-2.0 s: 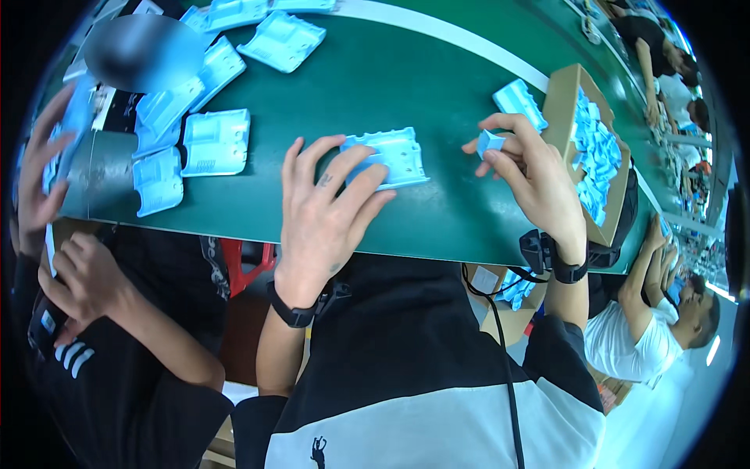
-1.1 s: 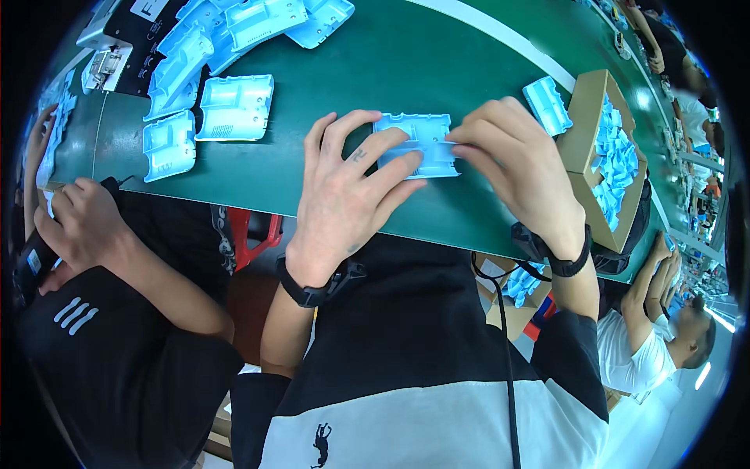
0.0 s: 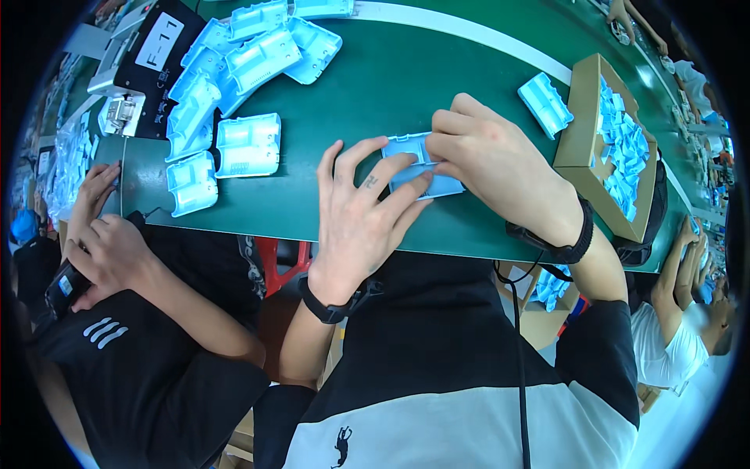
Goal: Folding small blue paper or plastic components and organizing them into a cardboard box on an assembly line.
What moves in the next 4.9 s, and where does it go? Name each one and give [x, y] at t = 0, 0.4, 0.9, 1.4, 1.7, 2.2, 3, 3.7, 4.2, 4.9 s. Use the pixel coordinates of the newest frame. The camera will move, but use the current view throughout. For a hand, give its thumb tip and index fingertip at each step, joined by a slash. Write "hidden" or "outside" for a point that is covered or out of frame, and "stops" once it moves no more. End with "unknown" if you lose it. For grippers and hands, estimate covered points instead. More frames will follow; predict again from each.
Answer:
light blue plastic shell: [422, 165] [413, 164] [486, 168] [490, 175] [490, 175] [490, 175] [490, 175] [490, 175] [502, 191] [520, 171]
light blue plastic shell: hidden outside outside [428, 9] [386, 126] [407, 129] [407, 132] [417, 149] [368, 141] [395, 138]
left hand: [416, 201]/[423, 183] [414, 213]/[417, 186] [456, 7]/outside [427, 30]/[436, 15] [394, 159]/[396, 144] [409, 165]/[397, 150] [412, 170]/[406, 134] [455, 198]/[440, 164] [403, 177]/[394, 154] [408, 176]/[398, 149]
right hand: [440, 165]/[441, 154] [430, 162]/[423, 153] [499, 176]/[492, 166] [601, 156]/[602, 142] [601, 157]/[604, 145] [448, 119]/[441, 110] [444, 127]/[438, 109] [503, 151]/[512, 132] [502, 172]/[504, 152] [524, 148]/[521, 133]

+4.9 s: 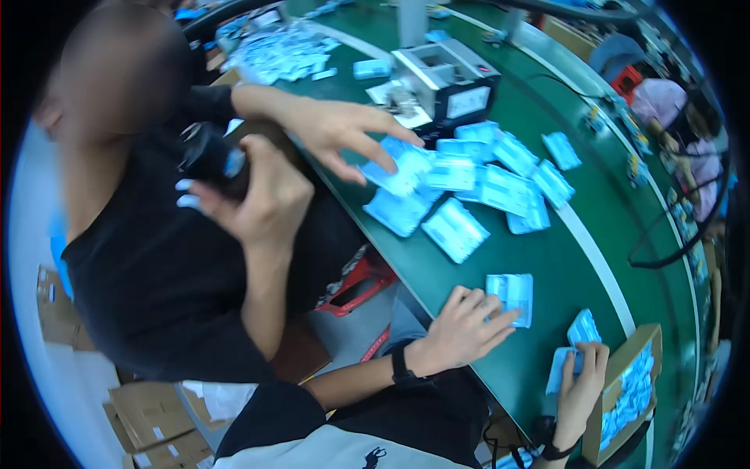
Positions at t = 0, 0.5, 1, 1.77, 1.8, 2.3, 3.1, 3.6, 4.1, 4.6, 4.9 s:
light blue plastic shell: [562, 369] outside hidden hidden hidden hidden hidden hidden hidden hidden hidden
light blue plastic shell: [584, 329] [593, 459] hidden hidden hidden hidden hidden hidden hidden hidden hidden
light blue plastic shell: [510, 300] [494, 295] [495, 293] [496, 292] [494, 291] [495, 294] [502, 301] [532, 413] hidden hidden hidden
light blue plastic shell: [560, 150] [560, 150] [560, 150] [560, 150] [560, 150] [560, 150] [560, 150] [560, 150] [560, 150] [620, 221] [615, 219]
left hand: [505, 329]/[515, 310] [491, 324]/[503, 309] [482, 321]/[497, 306] [489, 319]/[501, 303] [489, 319]/[501, 303] [487, 321]/[499, 305] [481, 308]/[492, 295] [486, 418]/[503, 422] [525, 423]/[554, 426] [594, 209]/[599, 201] [599, 218]/[602, 213]
right hand: [572, 358]/[578, 348] outside outside [497, 459]/[500, 457] [496, 458]/[500, 457] [527, 411]/[532, 408] outside outside/[524, 468] outside outside outside

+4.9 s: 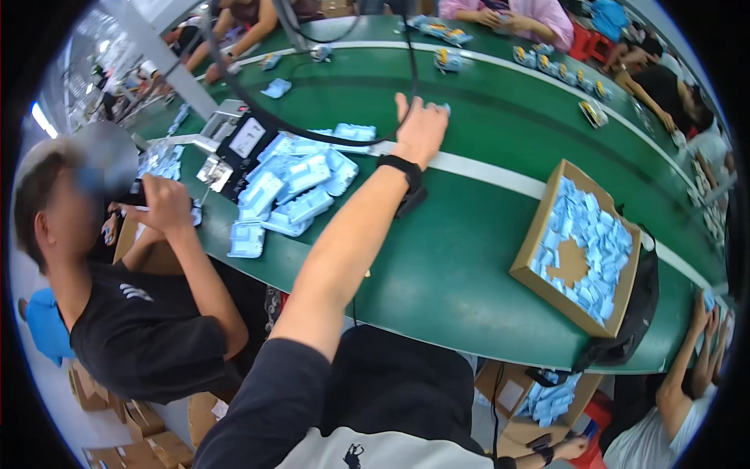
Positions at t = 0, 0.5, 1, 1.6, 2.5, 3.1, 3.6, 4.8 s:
light blue plastic shell: [437, 113] [425, 244] [408, 258] [410, 253] [410, 266] [413, 269] [412, 260] [391, 265]
small blue plastic insert: hidden hidden hidden hidden [463, 276] [423, 270] hidden hidden
left hand: [443, 124]/[447, 117] [427, 271]/[432, 256] [392, 282]/[402, 272] [395, 276]/[407, 270] [395, 289]/[405, 279] [406, 294]/[407, 283] [405, 287]/[411, 260] [390, 264]/[395, 255]
right hand: [606, 449]/[608, 445] [589, 265]/[590, 258] [573, 233]/[579, 233] [583, 234]/[585, 234] [473, 277]/[465, 260] [435, 270]/[433, 265] [435, 270]/[430, 263] [408, 273]/[412, 264]

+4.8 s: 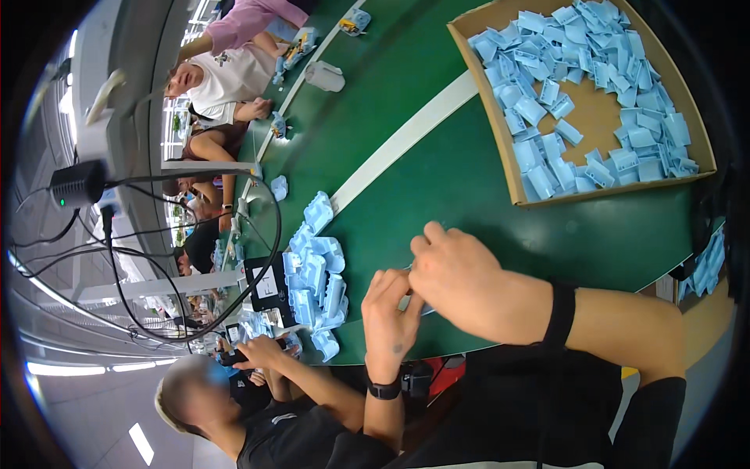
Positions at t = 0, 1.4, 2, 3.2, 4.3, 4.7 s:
light blue plastic shell: [417, 295] [431, 143] stops
light blue plastic shell: hidden [329, 218] [429, 269] [448, 279] [455, 280] [455, 274]
small blue plastic insert: hidden hidden [565, 212] [507, 225] [471, 268] [466, 265]
left hand: [423, 290]/[418, 281] [341, 221]/[328, 214] [453, 297]/[438, 279] [477, 307]/[466, 297] stops
right hand: [442, 287]/[440, 276] [614, 147]/[614, 138] [597, 215]/[598, 197] [515, 222]/[505, 216] [484, 262]/[466, 261] [481, 265]/[460, 262]

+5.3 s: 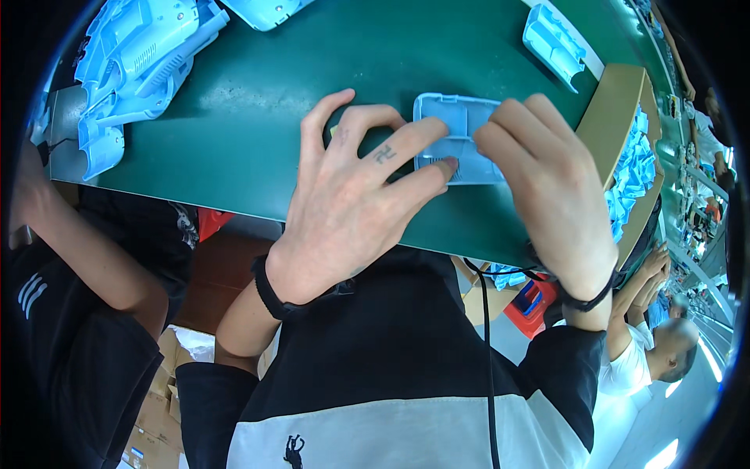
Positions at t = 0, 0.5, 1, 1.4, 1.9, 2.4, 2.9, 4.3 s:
light blue plastic shell: [459, 140] [461, 134] [463, 137] [463, 138] [462, 125] [533, 67] stops
light blue plastic shell: hidden hidden hidden hidden hidden [195, 7] [431, 120] [418, 160]
left hand: [422, 182]/[432, 173] [425, 182]/[438, 168] [426, 176]/[438, 167] [432, 177]/[440, 165] [421, 168]/[443, 151] [257, 34]/[272, 5] [383, 114]/[399, 74] [402, 213]/[415, 142]
right hand: [491, 156]/[488, 143] [492, 151]/[492, 139] [488, 144]/[491, 133] [492, 147]/[496, 136] [496, 131]/[498, 119] [612, 167]/[621, 155] [610, 171]/[614, 161] [521, 170]/[520, 155]

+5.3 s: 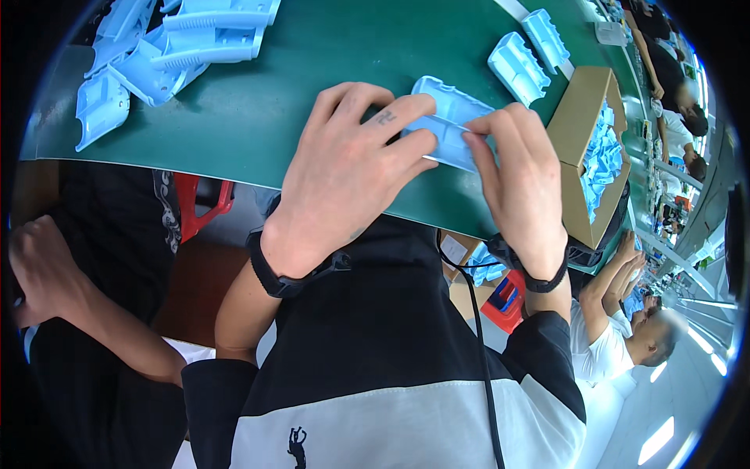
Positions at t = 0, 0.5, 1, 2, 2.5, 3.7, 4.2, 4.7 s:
light blue plastic shell: [451, 123] [454, 107] [450, 109] [484, 105] stops
light blue plastic shell: hidden hidden hidden [256, 53] [255, 32] [300, 40] stops
light blue plastic shell: outside outside outside outside outside outside [391, 99] [386, 125]
left hand: [416, 164]/[418, 144] [414, 159]/[415, 151] [413, 161]/[418, 151] [301, 80]/[322, 48] [295, 85]/[303, 59] [330, 104]/[339, 83] [379, 148]/[389, 94] [378, 171]/[368, 158]
right hand: [468, 140]/[474, 134] [480, 140]/[482, 131] [475, 129]/[484, 122] [557, 180]/[560, 171] [555, 180]/[554, 176] outside [454, 156]/[420, 133] [453, 146]/[445, 122]

